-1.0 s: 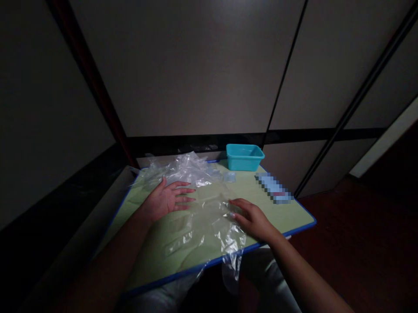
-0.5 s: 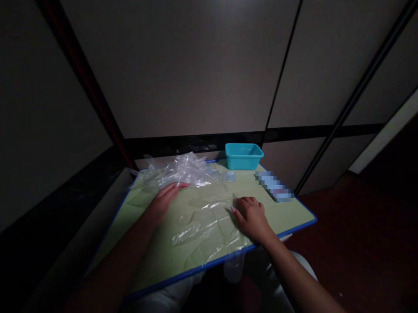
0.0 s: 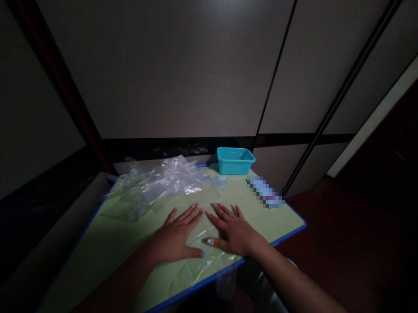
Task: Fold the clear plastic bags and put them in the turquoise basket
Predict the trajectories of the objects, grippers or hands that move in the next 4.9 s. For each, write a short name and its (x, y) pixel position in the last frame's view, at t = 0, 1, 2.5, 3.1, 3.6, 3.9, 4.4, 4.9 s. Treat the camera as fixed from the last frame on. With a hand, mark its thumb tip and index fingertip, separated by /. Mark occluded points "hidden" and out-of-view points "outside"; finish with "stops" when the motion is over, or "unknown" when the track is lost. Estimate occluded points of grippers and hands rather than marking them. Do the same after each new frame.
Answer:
clear plastic glove: (202, 249) (195, 242) (194, 240) (189, 243) (197, 240) (197, 241) (199, 238) (205, 236)
left hand: (201, 254)/(204, 212) (176, 206)/(178, 191) (185, 221)/(184, 199) (182, 215)/(184, 197) (183, 214)/(185, 198) (183, 214)/(185, 199) (188, 219)/(190, 203) (210, 237)/(204, 244)
right hand: (210, 245)/(208, 213) (213, 236)/(207, 210) (210, 240)/(206, 211) (215, 250)/(208, 216) (248, 309)/(224, 286) outside/(219, 297) (241, 309)/(210, 279) (230, 266)/(211, 246)

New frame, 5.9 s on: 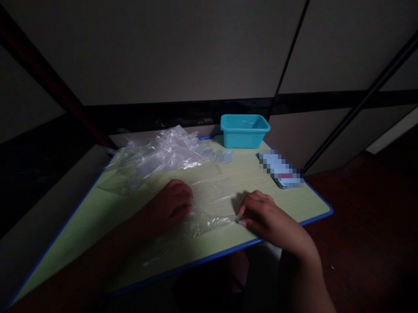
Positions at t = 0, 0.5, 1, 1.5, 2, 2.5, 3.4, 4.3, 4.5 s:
clear plastic glove: (197, 215) (199, 214) (198, 214) (199, 216) (200, 217) (198, 218) (198, 217) (180, 218) (177, 220)
left hand: (191, 207)/(190, 210) (191, 209)/(186, 211) (193, 212)/(199, 194) (199, 238)/(211, 198) (199, 240)/(213, 202) (199, 253)/(217, 227) (200, 215)/(202, 184) (167, 175)/(170, 161) (142, 165)/(157, 156)
right hand: (244, 220)/(241, 219) (249, 212)/(248, 213) (228, 257)/(219, 211) (206, 293)/(205, 226) (231, 272)/(231, 216) (217, 302)/(208, 225) (208, 265)/(210, 211) (192, 252)/(184, 204) (236, 214)/(229, 186)

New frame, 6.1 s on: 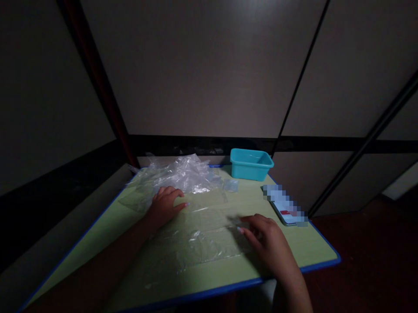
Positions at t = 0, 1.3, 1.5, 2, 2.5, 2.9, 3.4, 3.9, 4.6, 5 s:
clear plastic glove: (193, 238) (193, 236) (192, 238) (191, 237) (191, 237) (190, 237) (191, 236) (192, 236) (186, 235) (183, 240)
left hand: (185, 203)/(183, 198) (189, 214)/(195, 204) (187, 212)/(197, 202) (188, 221)/(203, 212) (190, 220)/(201, 208) (180, 201)/(191, 212) (186, 209)/(184, 213) (187, 230)/(194, 211) (183, 225)/(191, 207) (187, 231)/(195, 209)
right hand: (241, 230)/(238, 225) (232, 238)/(230, 224) (232, 237)/(230, 224) (233, 236)/(231, 224) (232, 237)/(231, 225) (233, 235)/(231, 225) (233, 235)/(231, 222) (233, 235)/(230, 221) (232, 223)/(230, 210) (196, 238)/(195, 209)

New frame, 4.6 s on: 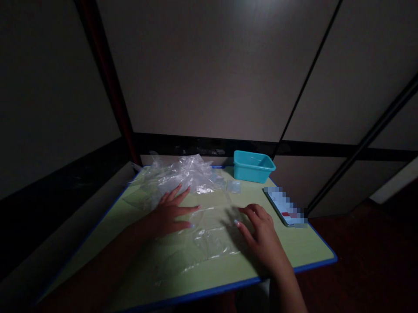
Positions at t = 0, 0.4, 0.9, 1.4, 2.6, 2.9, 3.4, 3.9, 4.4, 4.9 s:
left hand: (190, 224)/(197, 208) (193, 231)/(200, 209) (194, 225)/(191, 199) (194, 225)/(192, 199) (195, 228)/(201, 206) (194, 236)/(202, 208) (183, 197)/(187, 189) (185, 199)/(188, 190) (193, 210)/(196, 199) (197, 239)/(206, 214)
right hand: (239, 223)/(237, 211) (205, 238)/(203, 209) (201, 230)/(195, 212) (197, 230)/(192, 209) (242, 189)/(247, 174) (232, 197)/(237, 184) (229, 204)/(234, 189) (235, 245)/(232, 217) (230, 295)/(222, 258) (214, 306)/(210, 261)

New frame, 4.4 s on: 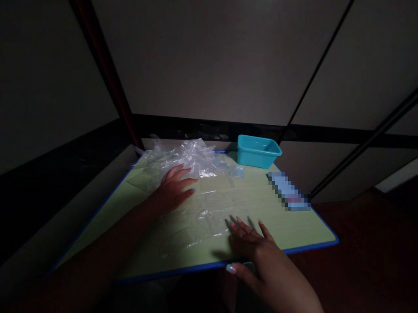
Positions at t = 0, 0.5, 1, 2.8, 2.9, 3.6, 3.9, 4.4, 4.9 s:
clear plastic glove: (199, 219) (199, 219) (201, 219) (192, 226) (197, 220) (197, 221) (201, 219) (205, 213) (207, 219)
left hand: (195, 192)/(197, 182) (199, 219)/(208, 196) (200, 216)/(207, 194) (207, 218)/(211, 210) (205, 238)/(216, 210) (199, 212)/(215, 206) (203, 243)/(221, 206) (197, 230)/(224, 216) (203, 224)/(213, 227)
right hand: (230, 269)/(223, 237) (215, 277)/(212, 239) (220, 274)/(217, 234) (218, 278)/(211, 249) (222, 275)/(211, 244) (230, 260)/(213, 238) (226, 232)/(216, 225) (222, 225)/(218, 225) (230, 244)/(227, 226)

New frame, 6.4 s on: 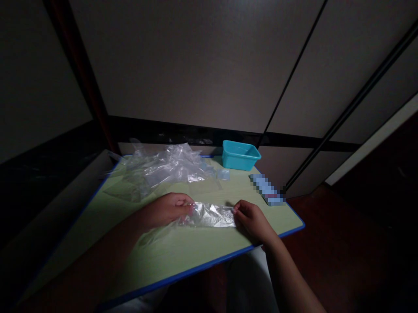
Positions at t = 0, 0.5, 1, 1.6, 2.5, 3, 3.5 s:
left hand: (196, 209)/(195, 210) (184, 215)/(187, 205) (188, 208)/(186, 207) (189, 217)/(188, 207) (184, 212)/(181, 209) stops
right hand: (234, 211)/(235, 215) (232, 214)/(231, 208) (235, 214)/(233, 208) (231, 212)/(233, 209) (233, 212)/(228, 205) (236, 209)/(231, 202) (209, 227)/(211, 205)

